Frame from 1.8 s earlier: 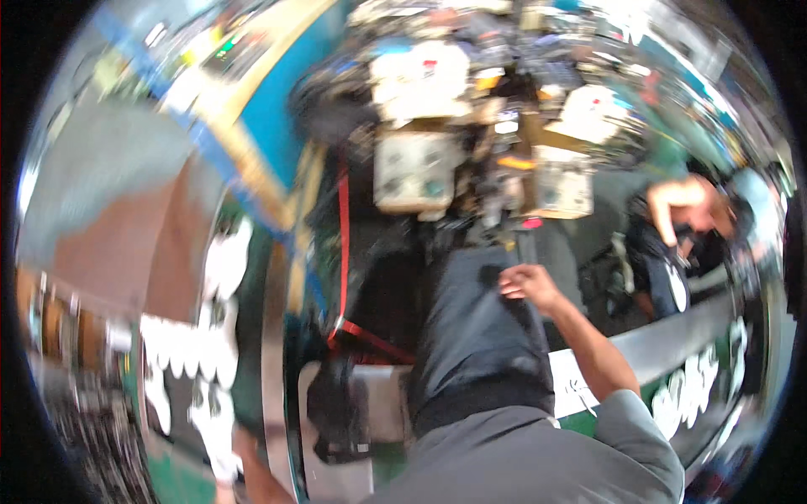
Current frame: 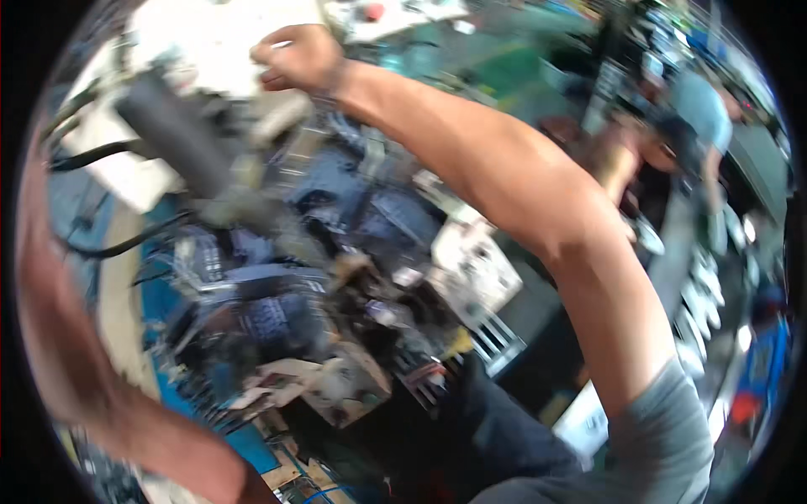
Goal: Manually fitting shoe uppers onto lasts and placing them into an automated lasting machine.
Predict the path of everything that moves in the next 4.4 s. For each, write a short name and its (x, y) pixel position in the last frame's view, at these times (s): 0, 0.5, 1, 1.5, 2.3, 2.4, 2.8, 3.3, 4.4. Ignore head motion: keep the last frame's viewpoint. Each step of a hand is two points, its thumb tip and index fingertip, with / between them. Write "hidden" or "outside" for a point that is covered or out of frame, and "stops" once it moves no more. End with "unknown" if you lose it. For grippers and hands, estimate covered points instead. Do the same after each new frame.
white shoe on a last: hidden (689, 391) (685, 391) (663, 415) outside outside outside (469, 503) outside
right hand: (255, 62)/(259, 67) (634, 445)/(638, 436) (681, 410)/(696, 390) (661, 398)/(675, 378) (480, 499)/(461, 472) (476, 500)/(455, 476) (464, 499)/(448, 473) (439, 494)/(426, 470) (503, 492)/outside

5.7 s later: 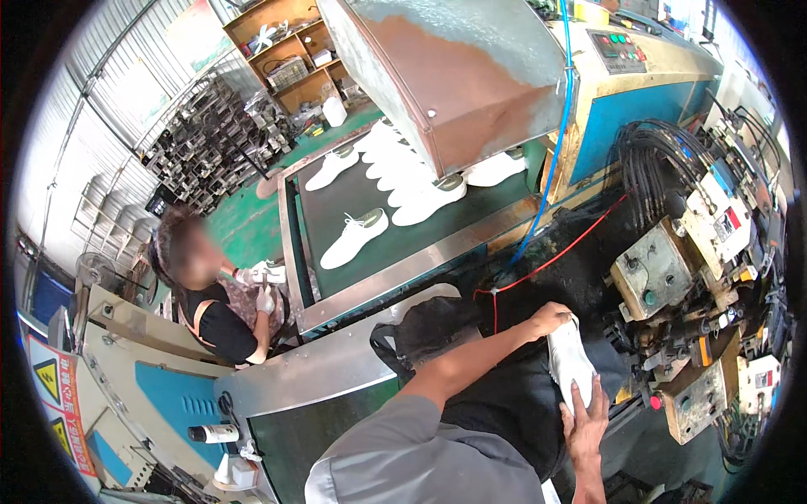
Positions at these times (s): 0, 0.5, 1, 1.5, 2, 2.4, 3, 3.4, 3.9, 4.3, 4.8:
white shoe on a last: (571, 365) (578, 373) (734, 354) (739, 323) (733, 336) (733, 336) (740, 327) (758, 300) (768, 295) (762, 314) (762, 314)
left hand: (570, 318)/(572, 319) (573, 328)/(579, 332) (627, 361)/(629, 359) (613, 380)/(617, 375) (610, 374)/(614, 369) (607, 365)/(611, 360) (610, 371)/(613, 368) (604, 370)/(607, 367) (606, 372)/(612, 370) (617, 347)/(625, 345) (677, 210)/(677, 204)
right hand: (564, 411)/(575, 386) (543, 423)/(552, 388) (674, 402)/(705, 368) (696, 349)/(723, 323) (669, 384)/(695, 389) (639, 376)/(643, 371) (707, 340)/(727, 322) (733, 308)/(748, 292) (742, 301)/(760, 284) (677, 365)/(700, 358) (608, 384)/(621, 389)

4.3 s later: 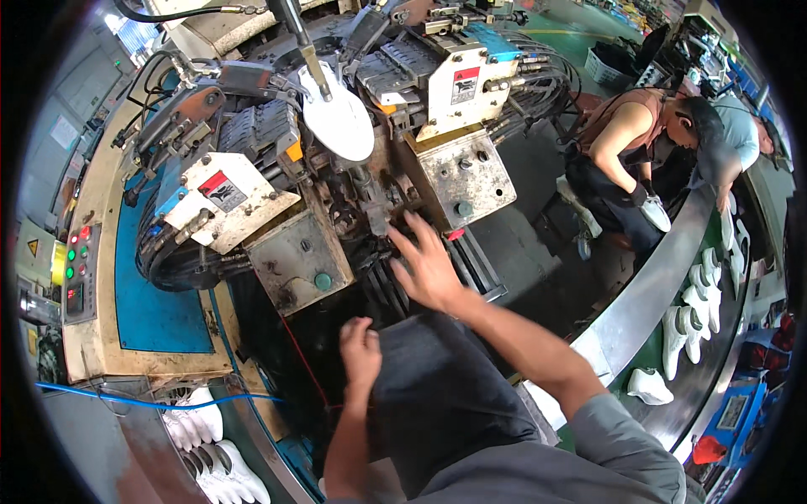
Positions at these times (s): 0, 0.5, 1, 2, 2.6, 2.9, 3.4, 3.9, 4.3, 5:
white shoe on a last: (337, 113) (337, 113) (337, 113) (337, 113) (337, 113) (337, 113) (337, 113) (337, 113) (370, 168) (428, 407)
left hand: (370, 333)/(369, 322) (210, 259)/(205, 253) (205, 264)/(191, 255) (207, 261)/(202, 256) (205, 262)/(199, 257) (209, 261)/(203, 257) (222, 267)/(200, 249) (272, 214)/(277, 210) (328, 142)/(349, 151) (395, 374)/(400, 330)
right hand: (395, 265)/(391, 227) (416, 332)/(425, 305) (405, 334)/(413, 309) (411, 330)/(419, 308) (411, 328)/(418, 306) (414, 328)/(422, 306) (416, 327)/(424, 303) (411, 330)/(418, 306) (416, 324)/(423, 302) (406, 320)/(401, 260)

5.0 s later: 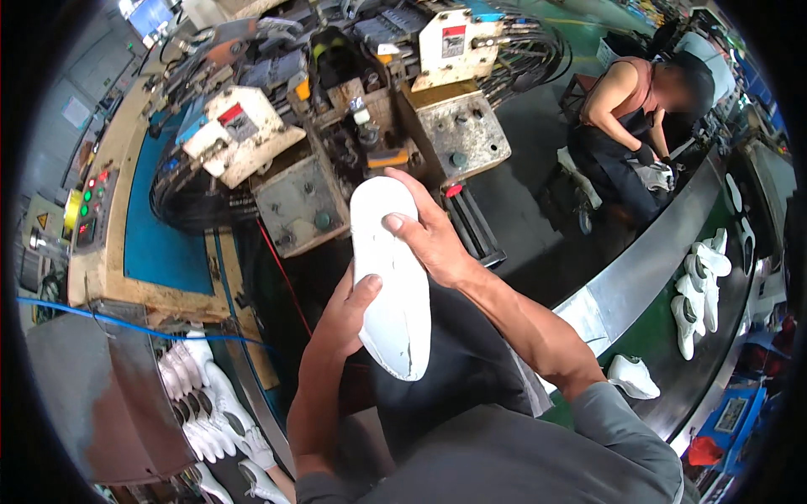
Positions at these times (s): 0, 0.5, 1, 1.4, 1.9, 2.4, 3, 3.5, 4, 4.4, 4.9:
white shoe on a last: (391, 277) (382, 319) (348, 344) (315, 383) (274, 473) (262, 483) stops
white shoe on a last: (633, 377) (633, 377) (633, 377) (633, 377) (633, 377) (633, 377) (633, 377) (615, 398) (491, 308) (372, 383) (366, 374)
left hand: (373, 275)/(385, 248) (370, 325)/(376, 296) (341, 355)/(358, 324) (320, 386)/(327, 356) (283, 464)/(261, 472) (269, 461)/(268, 461) (390, 300)/(397, 289) (410, 316)/(415, 307) (421, 295)/(412, 263) (317, 365)/(317, 359) (330, 343)/(330, 339)
right hand: (386, 219)/(388, 175) (383, 250)/(383, 222) (373, 356)/(377, 319) (348, 398)/(350, 346) (397, 336)/(394, 324) (489, 302)/(488, 294) (608, 457)/(636, 451) (601, 401)/(625, 401) (493, 330)/(505, 293) (404, 383)/(382, 348) (430, 386)/(382, 393)

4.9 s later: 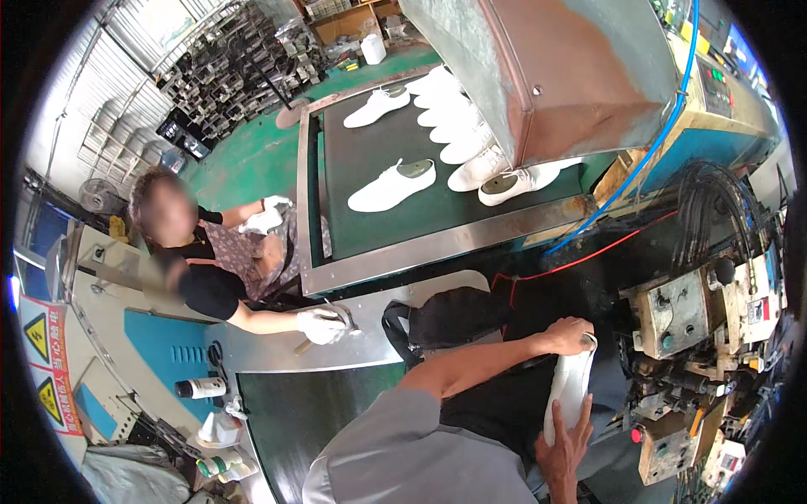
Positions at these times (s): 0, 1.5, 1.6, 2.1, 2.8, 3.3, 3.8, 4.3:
white shoe on a last: (570, 388) (579, 399) (584, 405) (729, 432) (735, 399) (723, 407) (723, 407) (730, 400)
left hand: (590, 345)/(588, 340) (598, 360)/(601, 356) (599, 362)/(604, 359) (599, 401)/(609, 392) (604, 406)/(611, 395) (597, 403)/(611, 389) (601, 383)/(614, 375) (599, 386)/(610, 378)
right hand: (545, 444)/(556, 407) (533, 444)/(554, 416) (536, 445)/(559, 419) (672, 455)/(706, 436) (697, 427)/(723, 409) (663, 424)/(673, 424) (634, 407)/(647, 394) (699, 405)/(723, 395)

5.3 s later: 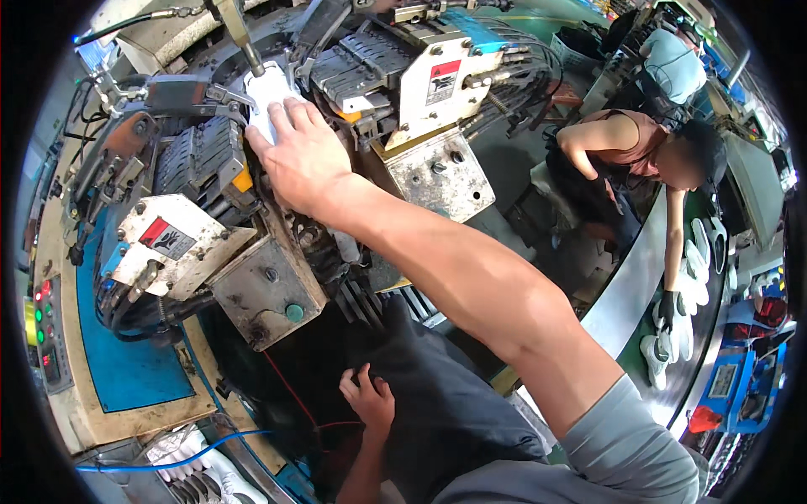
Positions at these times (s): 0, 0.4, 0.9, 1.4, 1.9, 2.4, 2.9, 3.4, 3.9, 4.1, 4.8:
white shoe on a last: (274, 106) (301, 130) stops
left hand: (377, 381)/(366, 367) (377, 378)/(364, 365) (386, 376)/(368, 364) (385, 379)/(365, 366) (395, 409)/(370, 395) (392, 391)/(360, 373) (393, 386)/(358, 368) (404, 379)/(369, 361) (396, 381)/(364, 364) (397, 381)/(364, 364) (404, 377)/(372, 359)
right hand: (277, 160)/(257, 122) (375, 331)/(364, 301) (404, 356)/(396, 333) (402, 351)/(392, 330) (395, 367)/(388, 345) (393, 368)/(389, 343) (395, 366)/(390, 342) (407, 348)/(399, 327) (401, 344)/(391, 322) (400, 344)/(391, 321) (402, 336)/(393, 313)

